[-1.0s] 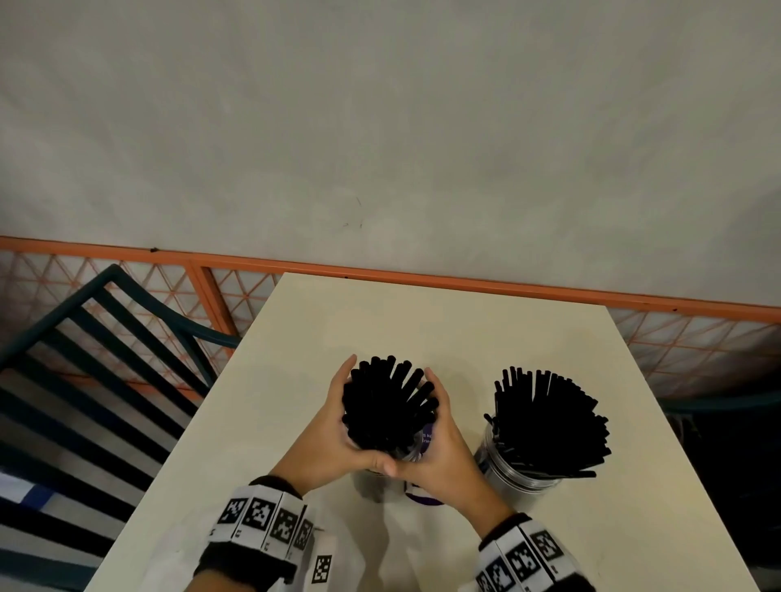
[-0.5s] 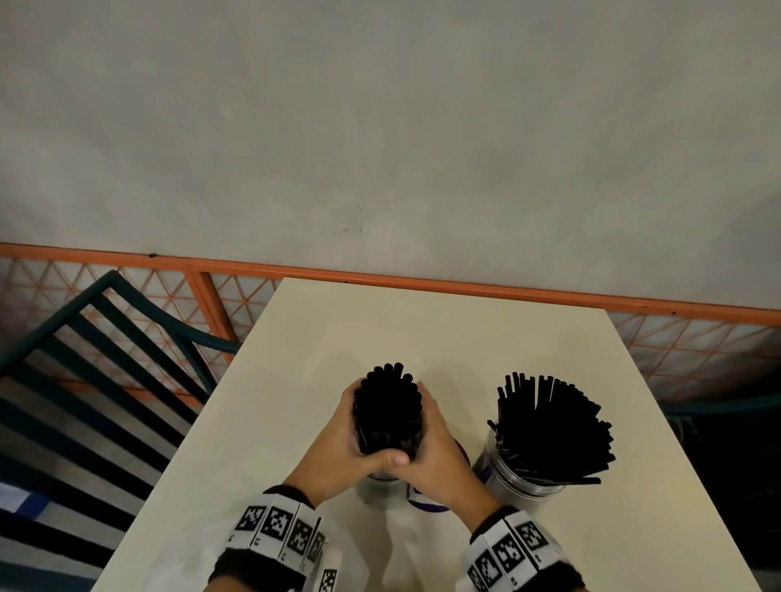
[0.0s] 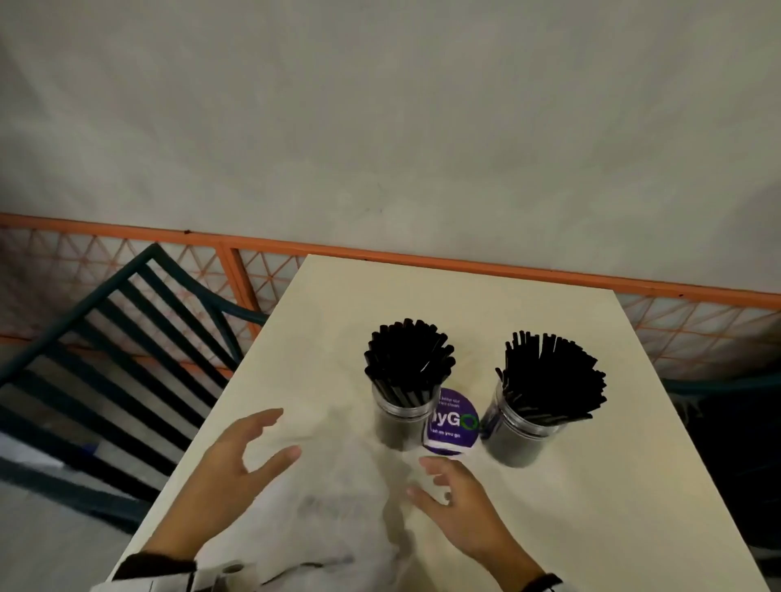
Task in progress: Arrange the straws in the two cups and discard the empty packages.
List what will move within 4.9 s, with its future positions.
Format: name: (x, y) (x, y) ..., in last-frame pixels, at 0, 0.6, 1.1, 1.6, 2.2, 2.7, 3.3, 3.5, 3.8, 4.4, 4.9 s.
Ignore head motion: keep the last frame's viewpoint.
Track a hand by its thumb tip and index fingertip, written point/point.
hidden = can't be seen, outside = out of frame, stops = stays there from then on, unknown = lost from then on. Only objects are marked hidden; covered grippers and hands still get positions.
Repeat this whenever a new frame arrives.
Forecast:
white plastic bag: (320, 513) (314, 545) (372, 577) outside outside outside outside outside outside outside outside
left hand: (305, 448)/(290, 405) outside/(204, 552) outside/(325, 505) outside outside/(322, 553) outside/(214, 568) outside outside outside unknown
right hand: (401, 485)/(417, 452) (383, 559)/(389, 539) outside outside/(398, 582) outside/(292, 551) outside/(211, 568) outside outside outside outside outside

